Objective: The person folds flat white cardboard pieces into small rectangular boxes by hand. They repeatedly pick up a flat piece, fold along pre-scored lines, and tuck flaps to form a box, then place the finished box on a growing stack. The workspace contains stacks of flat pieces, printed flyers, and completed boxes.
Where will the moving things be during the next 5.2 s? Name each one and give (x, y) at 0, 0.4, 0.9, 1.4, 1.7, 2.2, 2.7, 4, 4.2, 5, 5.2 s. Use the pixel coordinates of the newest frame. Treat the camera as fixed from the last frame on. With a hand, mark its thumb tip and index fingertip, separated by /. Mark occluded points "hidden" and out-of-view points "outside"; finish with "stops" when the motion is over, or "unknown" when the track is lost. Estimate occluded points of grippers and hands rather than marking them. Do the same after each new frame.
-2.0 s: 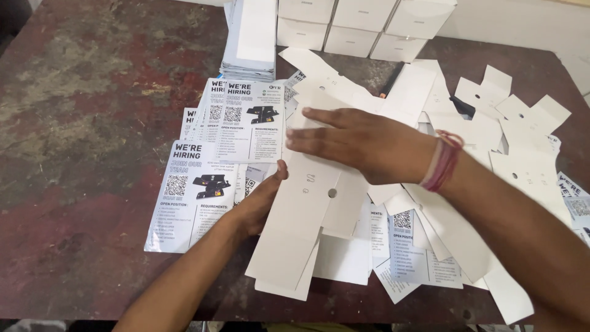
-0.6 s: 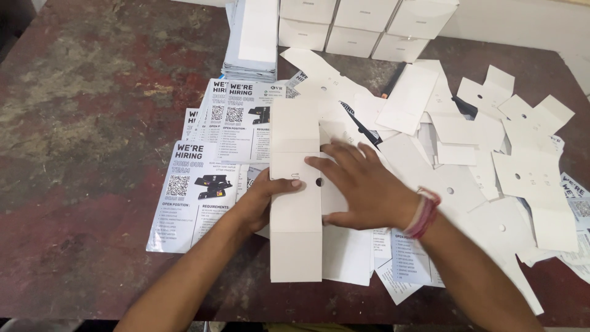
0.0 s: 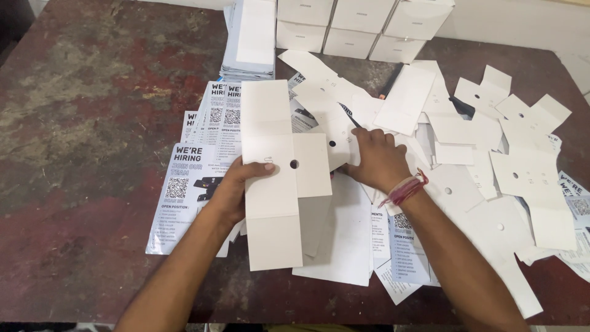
stack of flat white cardboard pieces: (277, 173) (279, 179) (289, 179) (299, 196) (300, 195) (299, 196) (296, 194) (302, 199) (299, 200) (295, 180) (288, 188)
flat white cardboard piece: (332, 138) (367, 105) (319, 220) (302, 189) (303, 189) (300, 189) (297, 188) hidden hidden hidden hidden
flat white cardboard piece: (438, 194) (438, 194) (438, 194) (438, 194) (438, 194) (438, 194) (438, 194) (425, 208) (423, 216) (337, 195) (315, 192)
left hand: (269, 168)/(276, 154) (274, 173)/(281, 159) (282, 164)/(299, 168) (274, 157)/(298, 167) (275, 157)/(293, 166) (271, 157)/(298, 168) (285, 165)/(302, 169) (301, 192)/(306, 184) (301, 193)/(304, 183) (282, 165)/(303, 175) (275, 161)/(300, 172)
right hand: (341, 171)/(357, 132) (383, 144)/(401, 86) (374, 194)/(316, 196) (334, 170)/(317, 129) (333, 233)/(322, 158) (330, 228)/(312, 164) (327, 224)/(312, 166) (425, 198)/(446, 167) (425, 222)/(441, 167) (368, 202)/(365, 205) (335, 224)/(329, 226)

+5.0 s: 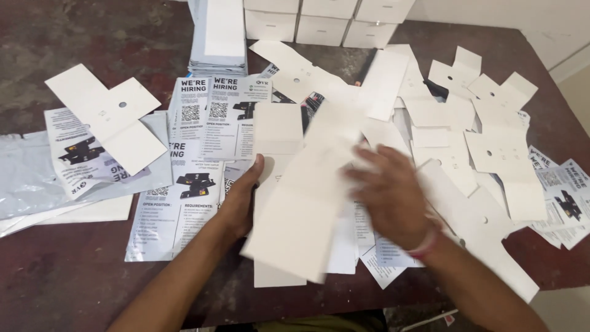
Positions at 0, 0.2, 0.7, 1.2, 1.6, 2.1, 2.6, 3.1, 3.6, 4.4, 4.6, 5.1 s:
stack of flat white cardboard pieces: (275, 171) (269, 179) (279, 193) (284, 194) (276, 192) (260, 175) (261, 174) (253, 173) (254, 172) (259, 175) (258, 174) (263, 173)
flat white cardboard piece: (309, 184) (290, 183) (280, 185) (283, 188) (277, 186) hidden hidden hidden hidden hidden hidden hidden
flat white cardboard piece: (300, 75) (300, 75) (300, 75) (300, 75) (300, 75) (300, 69) (292, 107) (291, 110) (291, 110) (315, 74) (296, 80) (286, 165)
black marker with orange tip: (366, 67) (366, 67) (366, 67) (366, 67) (366, 67) (366, 67) (366, 67) (346, 67) (331, 103) hidden hidden hidden
left hand: (260, 156)/(283, 165) (252, 152)/(281, 162) (258, 158)/(286, 167) (281, 181)/(290, 173) (279, 184)/(287, 170) (258, 166)/(267, 156) (260, 166)/(267, 157) (252, 164)/(260, 152) (252, 163)/(262, 152) (256, 166)/(262, 156) (256, 166)/(264, 156) (251, 145)/(273, 158)
right hand: (348, 188)/(346, 191) (317, 212)/(311, 215) (316, 229)/(303, 207) (313, 222)/(304, 166) (304, 215)/(292, 169) (312, 84)/(323, 52) (317, 137)/(322, 117) (339, 95)/(343, 92) (328, 142)/(341, 128) (317, 88)/(318, 78) (349, 119)/(336, 92) (285, 85)/(280, 66)

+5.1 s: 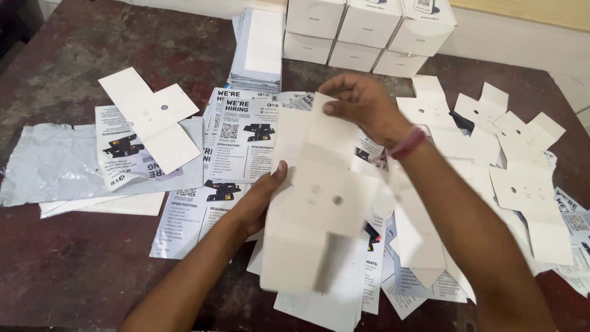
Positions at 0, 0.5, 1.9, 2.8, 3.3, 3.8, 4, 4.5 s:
stack of flat white cardboard pieces: (290, 189) (293, 196) (291, 193) (306, 219) (308, 220) (302, 190) (300, 244) (305, 197)
flat white cardboard piece: (321, 184) (297, 188) hidden hidden hidden hidden hidden hidden
flat white cardboard piece: (150, 115) (150, 115) (150, 115) (127, 110) (120, 126) (174, 86) (257, 107) (311, 187)
left hand: (284, 162)/(300, 176) (292, 173)/(298, 172) (290, 184)/(299, 176) (297, 167)/(304, 160) (304, 178)/(308, 167) (302, 178)/(303, 165) (298, 170)/(313, 168) (286, 158)/(306, 169)
right hand: (322, 109)/(319, 92) (319, 122)/(324, 89) (330, 214)/(341, 144) (164, 130)/(131, 78) (159, 142)/(128, 98) (230, 111)/(192, 43) (321, 149)/(299, 71) (341, 220)/(322, 168)

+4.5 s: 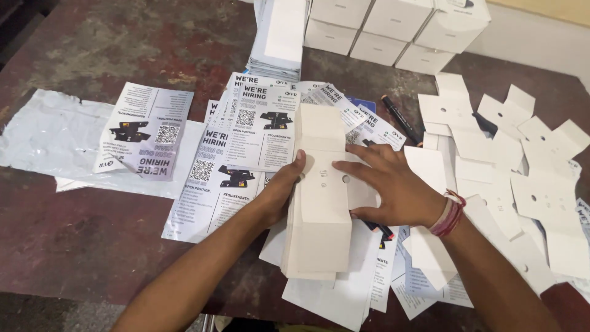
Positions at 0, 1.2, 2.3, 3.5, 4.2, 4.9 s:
flat white cardboard piece: (520, 266) (520, 266) (503, 265) (333, 189) (325, 200) (324, 199)
left hand: (302, 151)/(320, 163) (322, 184)/(328, 175) (327, 185)/(329, 175) (310, 165)/(326, 177) (323, 187)/(331, 179) (323, 188)/(327, 178)
right hand: (354, 219)/(338, 164) (378, 230)/(388, 165) (523, 233)/(517, 233) (358, 225)/(348, 159) (338, 232)/(327, 162) (333, 229)/(330, 163)

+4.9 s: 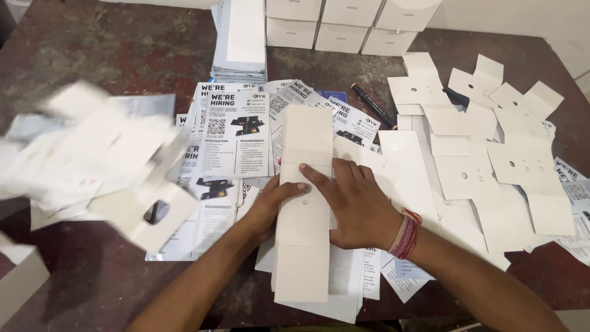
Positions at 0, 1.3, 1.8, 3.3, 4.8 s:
stack of flat white cardboard pieces: (304, 198) (305, 204) (300, 204) (285, 190) (359, 172)
left hand: (302, 188)/(307, 177) (309, 205)/(317, 184) (303, 198)/(307, 179) (294, 183)/(305, 173) (310, 190)/(342, 130)
right hand: (318, 228)/(304, 163) (312, 232)/(302, 170) (317, 235)/(301, 168) (347, 158)/(330, 100) (391, 196)/(379, 128)

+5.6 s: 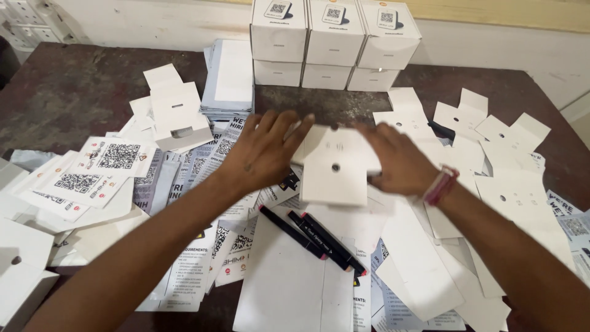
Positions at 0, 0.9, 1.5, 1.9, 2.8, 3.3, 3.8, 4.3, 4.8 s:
stack of flat white cardboard pieces: (335, 159) (316, 95) (312, 97) (294, 101) stops
partly folded white cardboard piece: (17, 272) (17, 272) (17, 272) (17, 272) (17, 272) (77, 239) (251, 163) (282, 182) (279, 196)
white QR code cards: (81, 181) (81, 181) (81, 181) (81, 181) (81, 181) (81, 181) (81, 181) (65, 181) (72, 188)
left hand: (277, 154)/(305, 116) (282, 93)/(287, 77) (280, 104)/(287, 79) (270, 113)/(282, 94) (23, 329)/outside outside outside (54, 230)/(42, 205) (105, 259)/(91, 222)
right hand: (372, 176)/(358, 124) (346, 96)/(340, 82) (340, 109)/(341, 92) (360, 117)/(359, 99) (191, 287)/(164, 262) outside/(24, 263) (203, 169)/(207, 156) (258, 174)/(251, 162) (256, 188)/(248, 177)

